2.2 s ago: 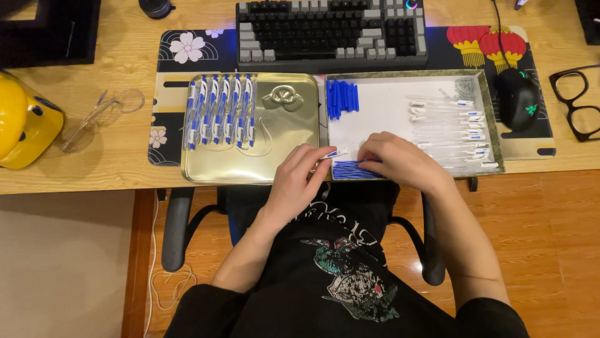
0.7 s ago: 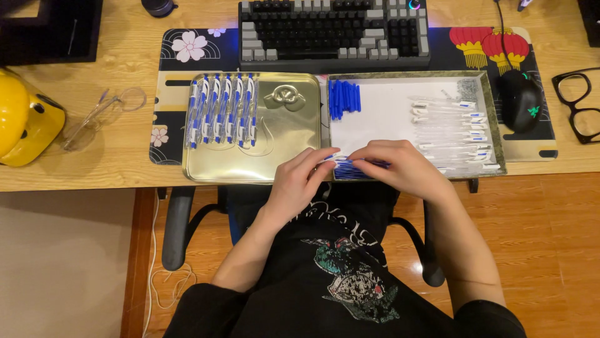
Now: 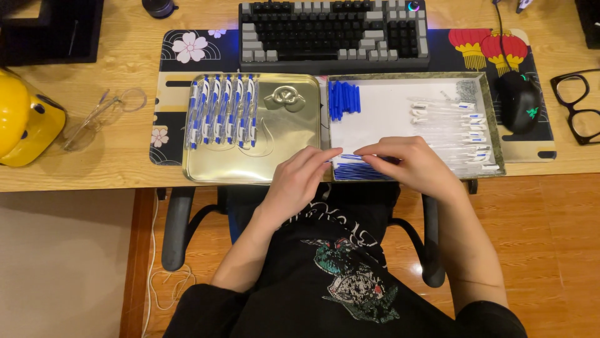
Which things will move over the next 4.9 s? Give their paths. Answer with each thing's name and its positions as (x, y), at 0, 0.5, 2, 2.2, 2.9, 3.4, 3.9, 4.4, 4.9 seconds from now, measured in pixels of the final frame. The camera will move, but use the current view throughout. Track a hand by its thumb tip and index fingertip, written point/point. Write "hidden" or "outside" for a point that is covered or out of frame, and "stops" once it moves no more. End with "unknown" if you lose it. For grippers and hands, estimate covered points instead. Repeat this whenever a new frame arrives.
clear pen barrel with white clip: (325, 161) (331, 164) (313, 155) (314, 154) (316, 166) (313, 167) stops
blue pen plunger: hidden hidden (375, 119) (365, 122) (347, 150) (342, 157) (343, 158) (334, 160) (332, 166)
left hand: (326, 165)/(340, 151) (334, 168)/(343, 156) (321, 158)/(326, 146) (321, 157)/(328, 144) (333, 165)/(332, 157) stops
right hand: (365, 158)/(355, 155) (355, 166)/(348, 152) (382, 120)/(383, 114) (370, 131)/(373, 122) (342, 157)/(344, 143) (340, 162)/(338, 155) (351, 159)/(351, 152) (342, 162)/(337, 155) (339, 171)/(328, 158)

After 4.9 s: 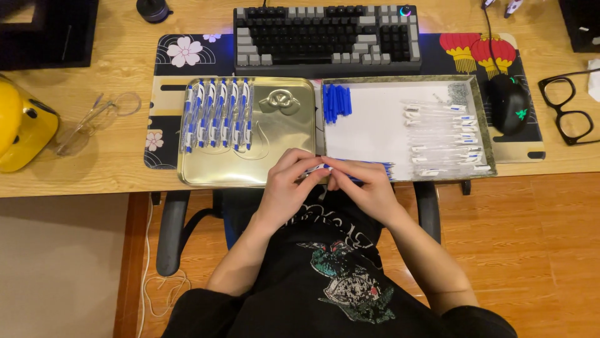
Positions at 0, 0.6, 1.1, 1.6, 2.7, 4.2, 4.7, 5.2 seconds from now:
clear pen barrel with white clip: (307, 173) (312, 169) (314, 167) (302, 160) (273, 122) (264, 109) (257, 104) (255, 114)
blue pen plunger: (326, 167) (324, 166) (320, 160) (316, 155) (286, 104) (267, 92) hidden hidden
left hand: (328, 171)/(327, 162) (325, 169)/(324, 160) (324, 170)/(325, 157) (306, 161)/(311, 152) (279, 138)/(281, 127) (260, 121)/(264, 112) (260, 114)/(257, 111) (259, 113)/(249, 102)
right hand: (334, 172)/(323, 160) (333, 175)/(319, 156) (336, 183)/(323, 155) (360, 167)/(352, 140) (360, 169)/(348, 151) (428, 156)/(425, 149) (428, 154)/(431, 147) (430, 147)/(431, 147)

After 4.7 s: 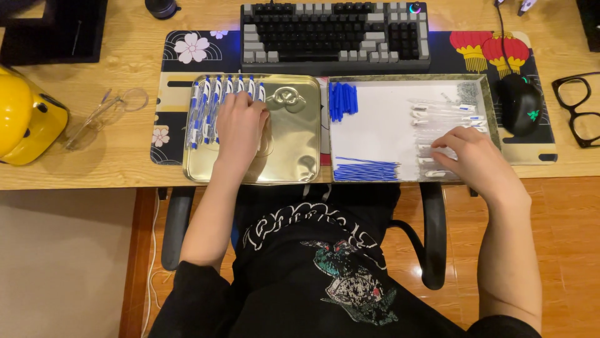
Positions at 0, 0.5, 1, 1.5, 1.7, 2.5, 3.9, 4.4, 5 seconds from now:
clear pen barrel with white clip: (262, 101) (260, 112) (256, 112) (251, 113) stops
clear pen barrel with white clip: hidden (448, 147) (395, 139) (333, 147) (318, 161) (306, 181) (314, 173) stops
left hand: (265, 112)/(261, 109) (264, 110)/(254, 99) (289, 111)/(276, 94) (314, 166)/(319, 141) (287, 149)/(291, 150) (313, 166)/(329, 154) (333, 172)/(334, 161) (334, 175)/(335, 164) (330, 171)/(331, 161)
right hand: (434, 154)/(437, 147) (436, 148)/(437, 147) (405, 144)/(411, 131) (433, 101)/(435, 90) (458, 98)/(463, 103) (454, 96)/(445, 89) (360, 165)/(363, 159) (365, 168)/(371, 164) (368, 174)/(365, 167)

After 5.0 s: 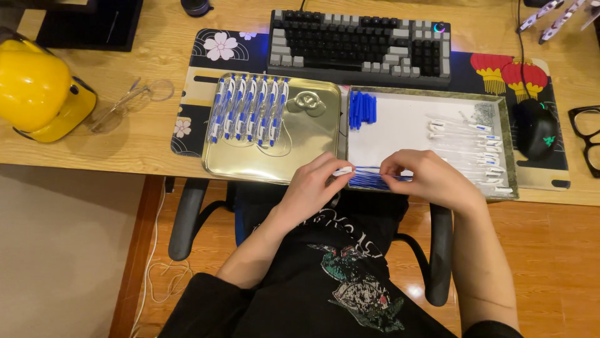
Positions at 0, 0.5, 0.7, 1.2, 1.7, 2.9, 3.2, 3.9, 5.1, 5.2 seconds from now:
thin blue ink refill: (384, 176) (384, 177) (382, 179) (391, 163) (354, 166) hidden hidden hidden hidden hidden
blue pen plunger: hidden hidden hidden hidden hidden (383, 141) (372, 153) (356, 167) (353, 179) (354, 179)
right hand: (386, 182)/(385, 175) (377, 180)/(368, 175) (368, 181)/(360, 177) (386, 166)/(389, 162) (379, 136)/(374, 116) (388, 145)/(386, 139) (372, 156)/(369, 138) (362, 169)/(358, 163) (358, 186)/(353, 173) (359, 190)/(353, 176)

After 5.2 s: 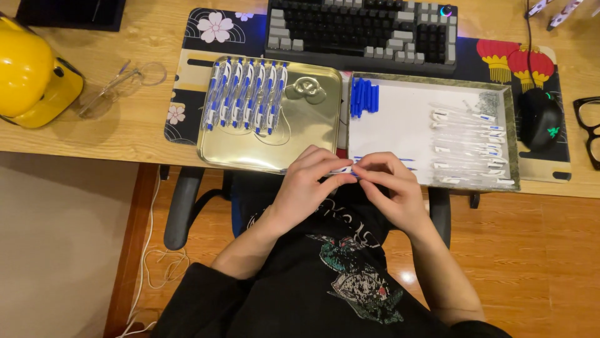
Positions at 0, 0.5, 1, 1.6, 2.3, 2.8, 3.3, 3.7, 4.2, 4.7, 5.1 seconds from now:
clear pen barrel with white clip: (330, 173) (322, 166) (310, 121) (315, 118) (282, 99) (281, 98) (288, 100) stops
clear pen barrel with white clip: hidden hidden hidden hidden hidden hidden (460, 151) (370, 144) (331, 163) (329, 166) (330, 170)
blue pen plunger: (354, 171) (345, 163) hidden hidden hidden hidden hidden hidden hidden hidden hidden
left hand: (352, 175)/(351, 162) (343, 168)/(342, 152) (304, 134)/(308, 125) (308, 142)/(312, 134) (289, 127)/(283, 110) (291, 124)/(283, 105) (329, 140)/(329, 118) (344, 161)/(351, 146) (323, 147)/(330, 147) (324, 148)/(328, 147) (328, 152)/(332, 151)
right hand: (360, 182)/(353, 168) (389, 171)/(380, 161) (390, 167)/(381, 158) (387, 169)/(379, 160) (448, 157)/(453, 140) (452, 158)/(453, 140) (454, 151)/(463, 150) (417, 140)/(414, 118) (479, 104)/(482, 105) (479, 102)/(481, 98) (476, 106)/(485, 116)

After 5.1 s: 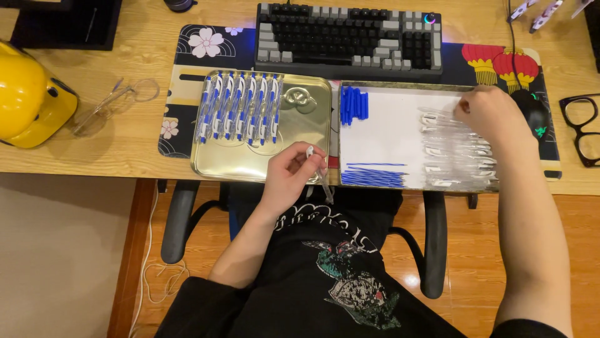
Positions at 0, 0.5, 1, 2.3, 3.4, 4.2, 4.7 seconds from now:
left hand: (319, 158)/(322, 157) (324, 162)/(330, 160) (336, 170)/(344, 156) (343, 183)/(347, 177) (344, 180)/(349, 167) (343, 179)/(348, 167) (339, 174)/(341, 164)
right hand: (465, 107)/(474, 116) (466, 111)/(469, 116) (457, 108)/(459, 118) (359, 177)/(352, 173) (353, 177)/(352, 164) (356, 176)/(358, 172) (356, 172)/(352, 169)

